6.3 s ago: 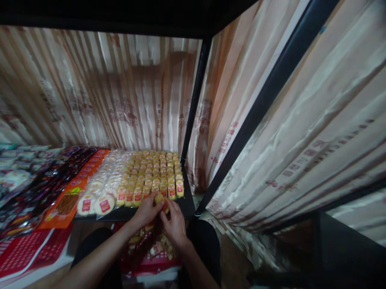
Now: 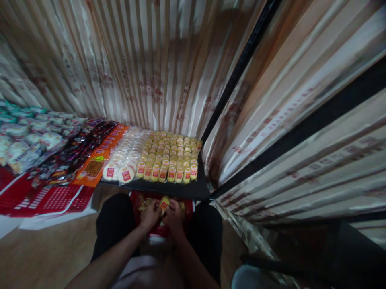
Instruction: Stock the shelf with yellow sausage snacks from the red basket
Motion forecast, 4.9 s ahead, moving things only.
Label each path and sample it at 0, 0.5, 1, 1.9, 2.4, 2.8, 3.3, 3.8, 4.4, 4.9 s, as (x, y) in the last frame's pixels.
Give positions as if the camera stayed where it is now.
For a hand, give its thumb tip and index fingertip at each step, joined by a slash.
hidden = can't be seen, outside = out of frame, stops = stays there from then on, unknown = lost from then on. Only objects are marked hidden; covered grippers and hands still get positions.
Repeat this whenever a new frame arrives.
yellow sausage snack with red label: (164, 205) (171, 200) (172, 199) (182, 190) (193, 174) (201, 160) (204, 148) (202, 151) stops
left hand: (158, 208)/(160, 205) (166, 199)/(168, 197) (172, 196)/(172, 189) (183, 195)/(182, 185) (192, 174)/(194, 169) (201, 156)/(204, 151) (205, 145)/(208, 142) (204, 145)/(207, 143) (201, 148)/(204, 147) (201, 146)/(204, 147)
right hand: (168, 208)/(168, 202) (175, 205)/(180, 197) (174, 208)/(174, 198) (185, 207)/(187, 198) (194, 183)/(198, 176) (201, 166)/(209, 161) (199, 161)/(199, 158) stops

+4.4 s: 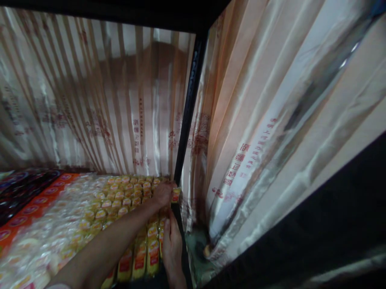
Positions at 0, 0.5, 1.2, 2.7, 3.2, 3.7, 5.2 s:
yellow sausage snack with red label: hidden hidden hidden hidden hidden outside (136, 240)

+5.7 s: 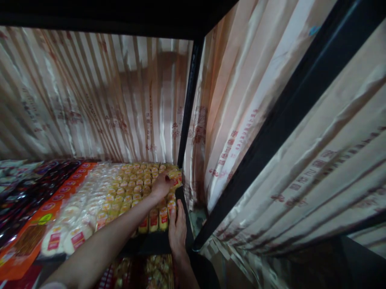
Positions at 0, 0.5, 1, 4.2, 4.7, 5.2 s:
yellow sausage snack with red label: hidden hidden hidden hidden (128, 272) (127, 283)
left hand: (173, 180)/(172, 176) (179, 180)/(183, 172) (179, 181)/(179, 176) (131, 273)/(135, 276) (128, 271)/(130, 267) (126, 285)/(127, 279)

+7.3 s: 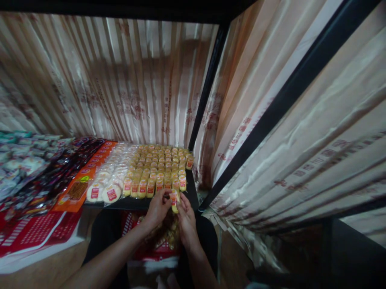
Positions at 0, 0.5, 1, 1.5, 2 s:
yellow sausage snack with red label: (175, 200) (179, 195) (187, 173) (192, 163) hidden
left hand: (170, 200)/(172, 193) (177, 188)/(178, 186) (185, 168)/(186, 164) (191, 162)/(194, 157) unknown
right hand: (179, 201)/(180, 192) (182, 194)/(182, 188) (190, 186)/(194, 179) stops

